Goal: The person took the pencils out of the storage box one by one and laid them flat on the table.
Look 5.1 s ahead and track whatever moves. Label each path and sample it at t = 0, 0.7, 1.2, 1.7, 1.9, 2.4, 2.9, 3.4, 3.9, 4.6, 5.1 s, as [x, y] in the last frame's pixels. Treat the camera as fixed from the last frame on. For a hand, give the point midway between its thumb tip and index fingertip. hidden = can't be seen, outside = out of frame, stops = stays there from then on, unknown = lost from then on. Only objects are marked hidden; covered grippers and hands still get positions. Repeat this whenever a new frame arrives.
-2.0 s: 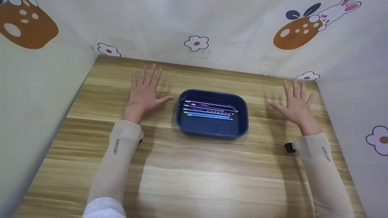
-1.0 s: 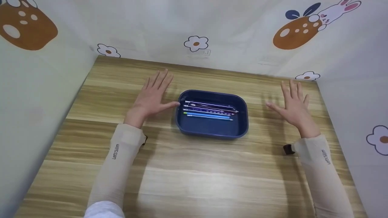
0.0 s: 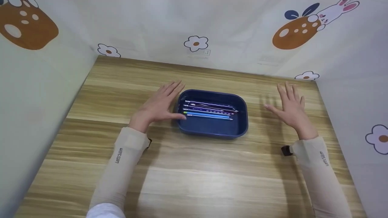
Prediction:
right hand: [269, 96] [267, 98] [265, 98] [263, 97] [262, 96] [258, 96] [253, 96] [245, 96] [238, 98] [229, 103] [221, 108]

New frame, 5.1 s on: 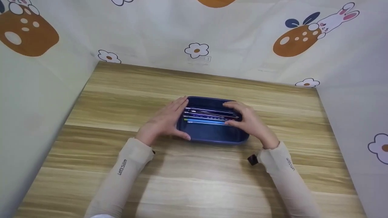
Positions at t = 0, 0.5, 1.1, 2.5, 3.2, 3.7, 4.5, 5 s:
teal pencil with eraser: [210, 124] [210, 124] [210, 124] [211, 125] [211, 122] [214, 119] [229, 114] [243, 113]
right hand: [221, 115] [214, 120] [208, 125] [210, 127] [211, 126] [214, 122] [229, 118] [243, 116]

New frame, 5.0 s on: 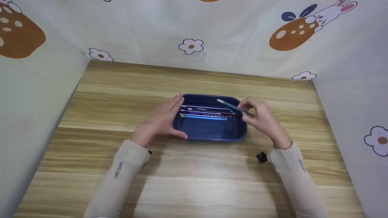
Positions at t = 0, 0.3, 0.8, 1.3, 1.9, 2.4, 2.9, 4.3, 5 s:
teal pencil with eraser: [239, 110] [246, 109] [257, 109] [270, 113] [272, 116] stops
right hand: [240, 113] [246, 112] [257, 112] [267, 115] [273, 118] [271, 118] [269, 119] [258, 118] [242, 119]

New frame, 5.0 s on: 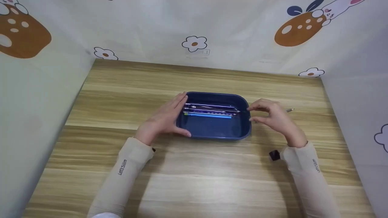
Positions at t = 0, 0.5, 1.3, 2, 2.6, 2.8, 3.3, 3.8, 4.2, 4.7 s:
light blue pencil with green end: [207, 115] [207, 115] [207, 115] [207, 115] [211, 123] [212, 123] [212, 124] [214, 121] [218, 119] [224, 118]
right hand: [247, 117] [229, 119] [211, 122] [206, 122] [208, 123] [209, 123] [210, 124] [210, 122] [213, 120] [219, 120]

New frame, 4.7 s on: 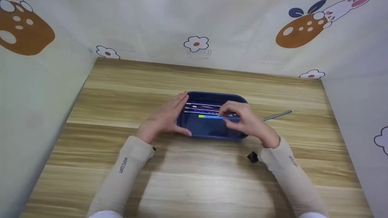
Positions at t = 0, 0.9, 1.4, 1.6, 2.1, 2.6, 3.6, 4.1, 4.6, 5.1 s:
light blue pencil with green end: [224, 117] [256, 118] [273, 120] [277, 122] [279, 126] [284, 132] [282, 126] stops
right hand: [219, 119] [251, 119] [269, 121] [273, 123] [275, 128] [281, 135] [277, 129] [275, 126] [267, 119] [246, 116]

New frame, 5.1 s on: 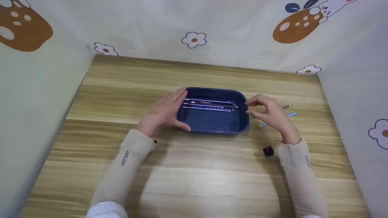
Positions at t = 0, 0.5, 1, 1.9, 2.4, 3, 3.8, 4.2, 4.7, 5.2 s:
teal pencil with eraser: [207, 109] [207, 109] [207, 109] [207, 109] [207, 109] [208, 114] [210, 114] [217, 113] [229, 114] [250, 117]
right hand: [244, 111] [223, 106] [211, 105] [209, 108] [207, 111] [209, 116] [211, 117] [217, 116] [229, 117] [246, 119]

